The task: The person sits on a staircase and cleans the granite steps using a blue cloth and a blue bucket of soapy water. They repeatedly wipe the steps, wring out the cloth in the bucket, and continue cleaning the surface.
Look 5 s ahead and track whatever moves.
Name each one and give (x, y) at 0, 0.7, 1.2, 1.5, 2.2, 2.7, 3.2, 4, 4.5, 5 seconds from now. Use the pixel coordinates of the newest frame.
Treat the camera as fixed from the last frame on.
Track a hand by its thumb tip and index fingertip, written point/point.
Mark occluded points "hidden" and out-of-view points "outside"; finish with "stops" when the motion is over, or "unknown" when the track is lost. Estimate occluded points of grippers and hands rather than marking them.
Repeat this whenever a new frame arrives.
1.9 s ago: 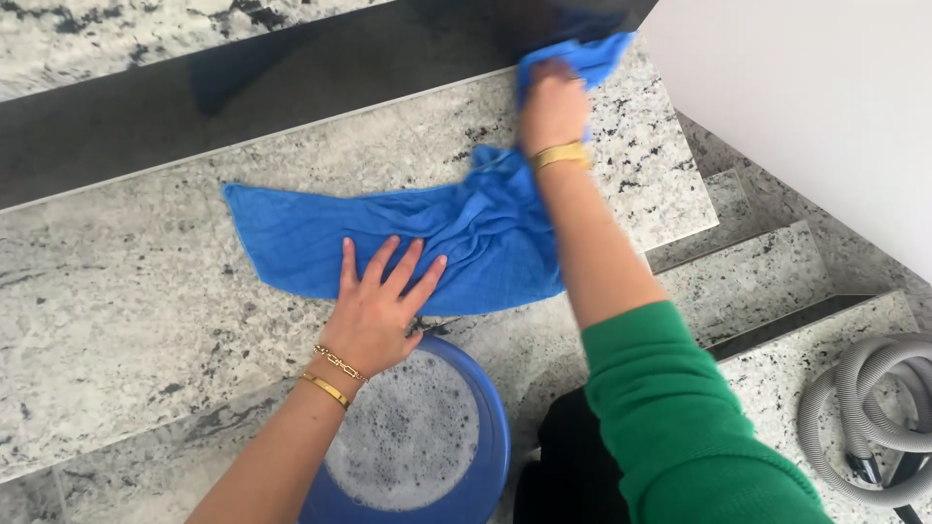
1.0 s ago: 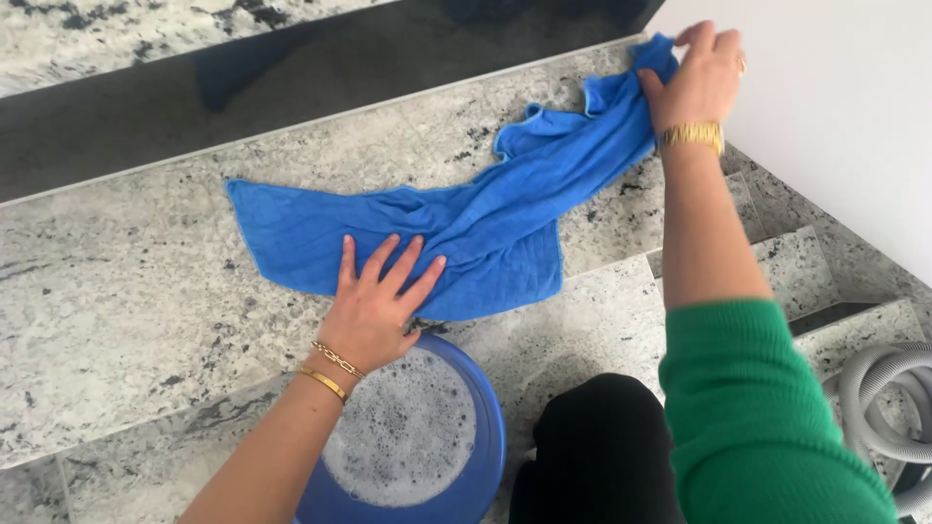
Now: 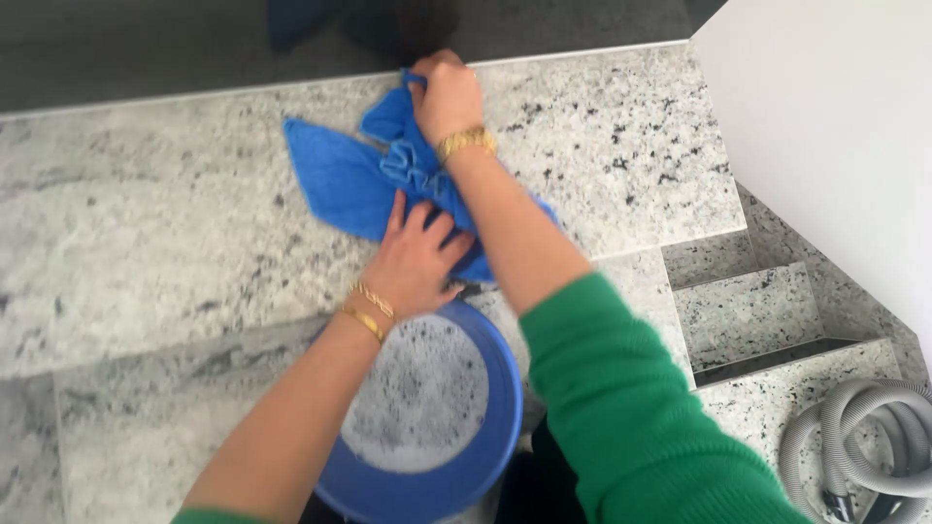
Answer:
blue cloth: (400, 178) (420, 218) (349, 233) (383, 222) (345, 241) (260, 263) (149, 197) (316, 248) (147, 252) (101, 213)
left hand: (458, 289)/(468, 232) (354, 294)/(326, 250) (297, 293)/(269, 253) (300, 291)/(285, 254) (252, 308)/(208, 286) (183, 320)/(186, 337) (159, 330)/(182, 334) (153, 316)/(163, 335) (166, 318)/(169, 336) (209, 304)/(218, 327)
right hand: (416, 79)/(414, 68) (516, 52)/(552, 58) (419, 60)/(409, 62) (518, 64)/(490, 53) (485, 68)/(457, 62) (175, 137)/(149, 107) (21, 154)/outside (426, 94)/(398, 82) (91, 140)/(32, 130) outside

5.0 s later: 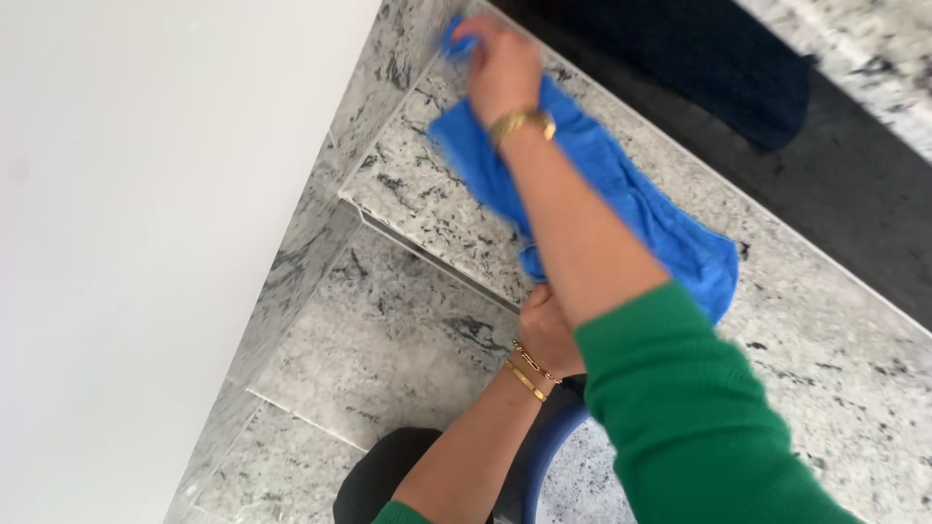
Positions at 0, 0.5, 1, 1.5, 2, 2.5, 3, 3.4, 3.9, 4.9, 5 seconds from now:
blue cloth: (597, 182) (569, 246) (676, 290) (789, 363) (742, 331) outside (892, 484) (727, 366) outside (870, 394) (880, 376)
left hand: (599, 312)/(590, 335) (616, 329)/(617, 332) (693, 410)/(703, 405) (727, 431)/(740, 424) (692, 360)/(692, 342) (708, 359)/(695, 347) (685, 359)/(678, 350) (697, 349)/(680, 324) (605, 304)/(591, 326) stops
right hand: (488, 51)/(451, 36) (381, 216)/(357, 236) (609, 293)/(606, 319) (880, 327)/(873, 314) (702, 328)/(784, 277) outside (902, 482)/outside (734, 396)/(814, 340) outside (831, 380)/(901, 348) (851, 350)/(929, 339)

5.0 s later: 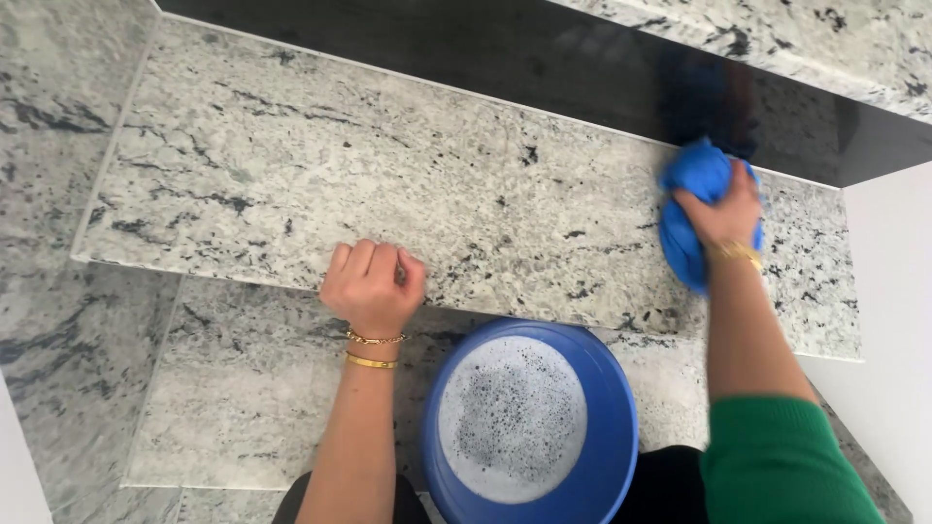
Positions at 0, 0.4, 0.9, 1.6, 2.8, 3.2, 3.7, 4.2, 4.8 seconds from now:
blue cloth: (702, 211) (464, 141) (637, 208) (260, 104) (530, 282) (773, 330) (730, 282) (584, 187) (837, 307)
left hand: (400, 250)/(393, 276) (383, 254)/(389, 272) (386, 260)/(395, 278) (401, 273)/(395, 293) (496, 365)/(480, 380) (515, 370)/(502, 390) (520, 355)/(500, 381) (475, 290)/(461, 315) (421, 240)/(409, 284)
right hand: (673, 199)/(723, 163) (416, 140)/(445, 82) (612, 218)/(636, 165) (212, 123)/(198, 43) (535, 355)/(507, 271) (771, 333)/(780, 310) (778, 246)/(812, 220) (551, 193)/(585, 156) (834, 293)/(868, 291)

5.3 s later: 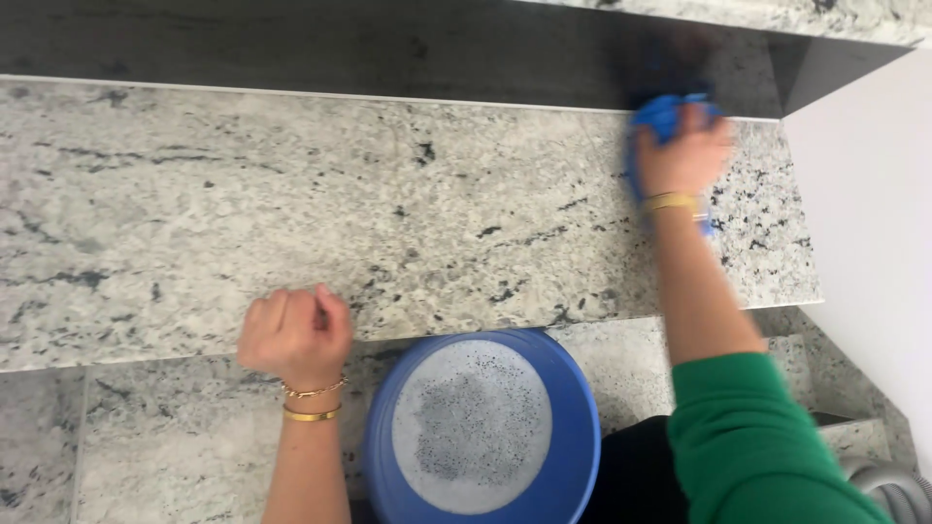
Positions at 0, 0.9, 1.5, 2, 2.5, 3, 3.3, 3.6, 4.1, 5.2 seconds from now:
blue cloth: (670, 146) (17, 151) (676, 148) (709, 246) (185, 151) outside (27, 322) (336, 255) (756, 198) (36, 64)
left hand: (310, 283)/(318, 319) (325, 308)/(323, 335) (302, 318)/(300, 333) (295, 316)/(288, 334) outside/(23, 451) outside outside/(0, 439) (120, 313)/(148, 337) (247, 257)/(246, 303) (175, 295)/(202, 318)
right hand: (647, 131)/(684, 104) outside (665, 165)/(680, 124) (691, 252)/(725, 231) (149, 165)/(140, 107) outside (5, 369)/outside (335, 316)/(301, 275) (757, 190)/(806, 167) (34, 114)/outside

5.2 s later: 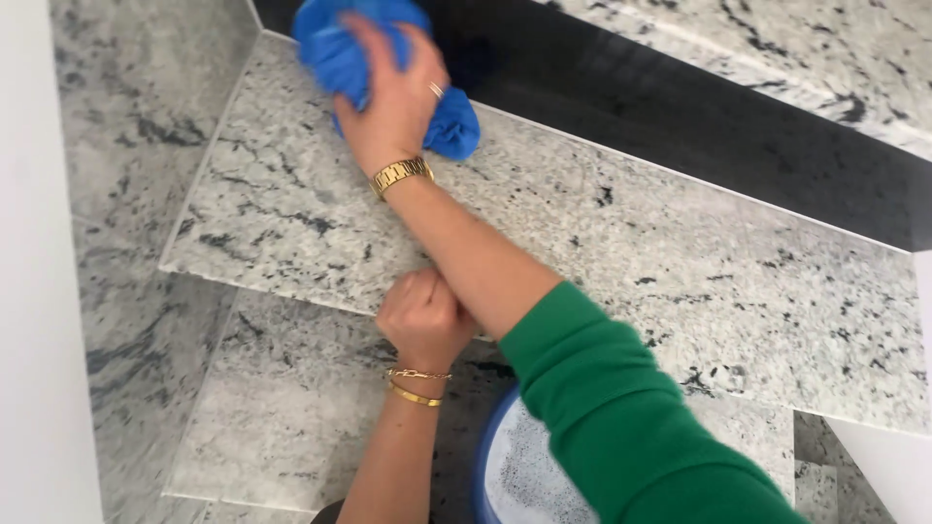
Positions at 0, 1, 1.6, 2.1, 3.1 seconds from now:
blue cloth: (371, 65) (836, 253) (845, 336) (890, 388) outside
blue bucket of soapy water: (532, 469) (532, 469) (532, 469) (532, 469) outside
left hand: (444, 284)/(442, 307) (421, 287)/(426, 312) (437, 251)/(426, 276) (484, 511)/(448, 490) outside
right hand: (339, 99)/(347, 20) (813, 266)/(839, 229) (770, 330)/(822, 306) (868, 395)/(882, 366) outside/(861, 501)

